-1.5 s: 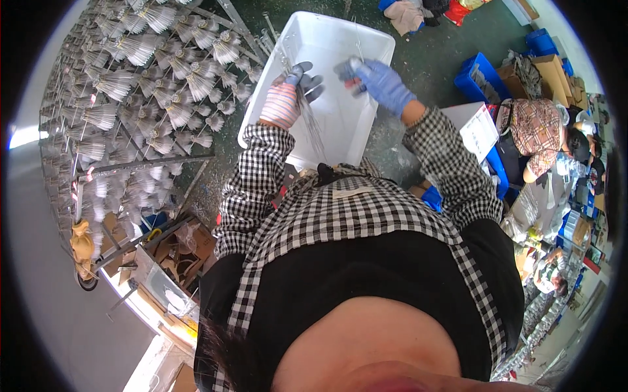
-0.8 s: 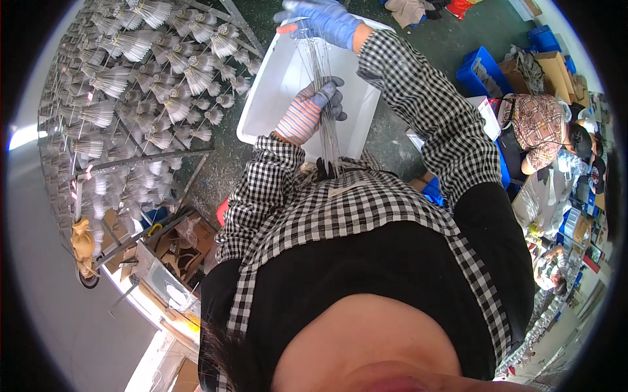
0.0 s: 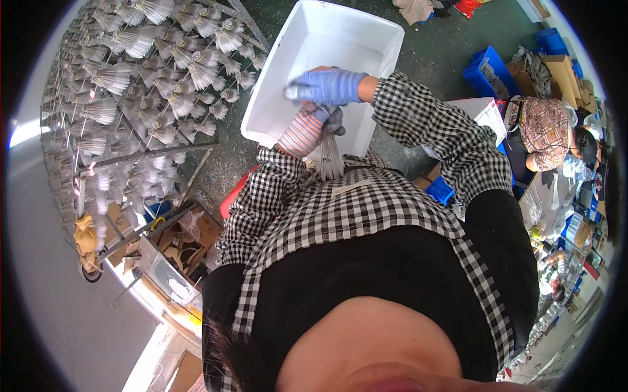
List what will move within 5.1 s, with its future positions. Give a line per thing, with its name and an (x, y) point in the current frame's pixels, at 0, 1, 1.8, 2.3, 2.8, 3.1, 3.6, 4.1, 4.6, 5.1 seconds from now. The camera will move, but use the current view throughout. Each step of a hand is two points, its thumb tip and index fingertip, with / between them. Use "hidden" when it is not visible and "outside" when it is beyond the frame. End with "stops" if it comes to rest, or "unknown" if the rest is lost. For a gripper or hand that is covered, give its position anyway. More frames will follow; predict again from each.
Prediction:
bundle of thin wire brushes with white bristles: (326, 139) (259, 106) (249, 97) (251, 91) (319, 91) (370, 86) (508, 126) (530, 193) (522, 179) (523, 184)
left hand: (332, 105)/(342, 103) (218, 95)/(224, 95) (204, 95)/(208, 104) (195, 91)/(203, 99) (289, 42)/(293, 49) (350, 42)/(352, 48) (512, 124)/(508, 118) (512, 208)/(518, 214) (513, 183)/(507, 180) (517, 188)/(510, 186)
right hand: (296, 84)/(287, 74) (309, 116)/(311, 102) (350, 66)/(342, 62) (311, 97)/(309, 91) (397, 110)/(396, 102) (489, 136)/(482, 133) (498, 148)/(483, 146) (538, 188)/(530, 181) (533, 184)/(525, 176) (535, 190)/(533, 178)

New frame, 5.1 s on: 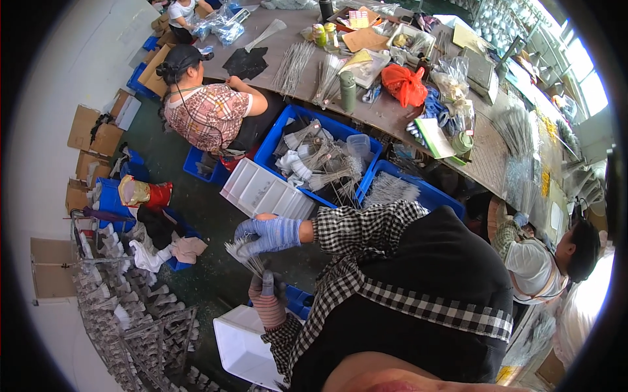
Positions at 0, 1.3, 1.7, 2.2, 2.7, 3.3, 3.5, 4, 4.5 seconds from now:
bundle of thin wire brushes with white bristles: (255, 267) (252, 295) (254, 297) (256, 303) (255, 301) (253, 295) (254, 291) (252, 292) (259, 278)
left hand: (264, 272)/(269, 269) (260, 297)/(262, 293) (265, 300)/(264, 296) (265, 303)/(264, 300) (264, 301)/(263, 297) (262, 297)/(255, 296) (263, 295)/(256, 294) (263, 296)/(262, 290) (275, 278)/(273, 268)
right hand: (246, 254)/(241, 239) (244, 265)/(240, 262) (232, 227)/(232, 231) (237, 265)/(232, 261) (236, 253)/(236, 250) (241, 265)/(238, 258) (242, 240)/(242, 238) (350, 147)/(350, 143) (389, 132)/(389, 135)

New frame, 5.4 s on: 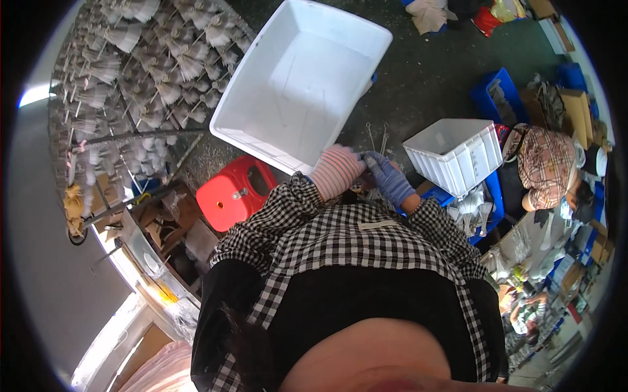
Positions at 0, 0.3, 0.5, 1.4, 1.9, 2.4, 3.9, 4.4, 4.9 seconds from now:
bundle of thin wire brushes with white bristles: (380, 107) (348, 87) (328, 95) (297, 82) (282, 85) (304, 52) (225, 314) (216, 325) (201, 317)
single thin wire brush: (281, 110) (281, 110) (281, 110) (292, 119) (263, 126) (245, 174) hidden hidden hidden
left hand: (353, 173)/(356, 165) (299, 114)/(294, 104) (310, 127)/(305, 124) (306, 124)/(306, 121) (270, 127)/(273, 122) (242, 177)/(245, 168) (215, 324)/(213, 315) (206, 325)/(206, 320) (193, 312)/(194, 305)
right hand: (370, 160)/(362, 160) (337, 90)/(338, 98) (323, 107)/(332, 107) (296, 77)/(294, 77) (284, 81)/(282, 81) (310, 56)/(308, 55) (235, 309)/(236, 304) (190, 320)/(189, 314) (191, 318)/(198, 316)

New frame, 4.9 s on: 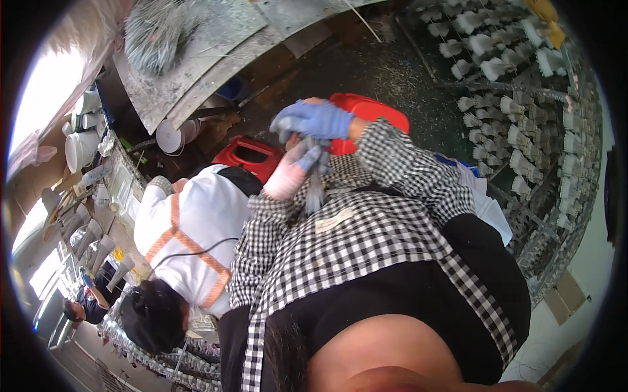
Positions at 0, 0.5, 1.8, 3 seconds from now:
bundle of thin wire brushes with white bristles: (314, 171) (203, 84) (193, 80) (474, 143)
red plastic stool: (373, 114) (373, 114) (367, 133) (345, 126)
left hand: (320, 149)/(328, 147) (191, 60)/(200, 54) (200, 59)/(211, 53) (488, 135)/(488, 134)
right hand: (283, 126)/(278, 130) (374, 85)/(369, 86) (395, 167)/(399, 178) (410, 163)/(408, 163)

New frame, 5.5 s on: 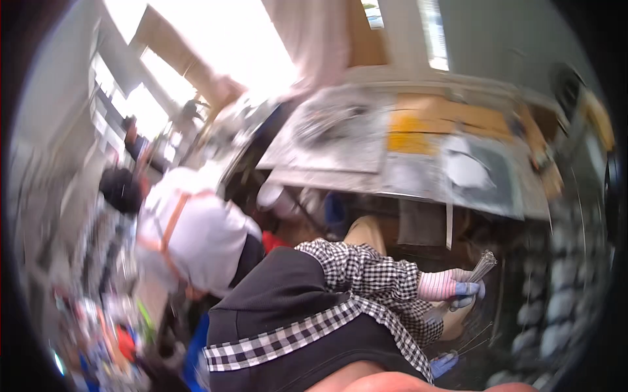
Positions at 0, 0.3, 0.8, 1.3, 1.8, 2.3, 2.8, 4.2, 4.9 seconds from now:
bundle of thin wire brushes with white bristles: (464, 286) (401, 221) (346, 226) (316, 281) (288, 326) (267, 358) (282, 357) (358, 295) (353, 265)
left hand: (486, 285)/(488, 293) (414, 215)/(423, 210) (350, 218)/(357, 211) (269, 260)/(261, 261) (272, 261)/(275, 256) (257, 350)/(258, 346) (271, 351)/(270, 347) (362, 286)/(371, 276) (358, 254)/(363, 250)
right hand: (467, 349)/(472, 345) (482, 235)/(477, 234) (382, 254)/(369, 242) (221, 230)/(207, 225) (129, 248)/(128, 263) (264, 329)/(271, 330) (192, 330)/(204, 336) (325, 268)/(315, 270) (402, 276)/(393, 261)

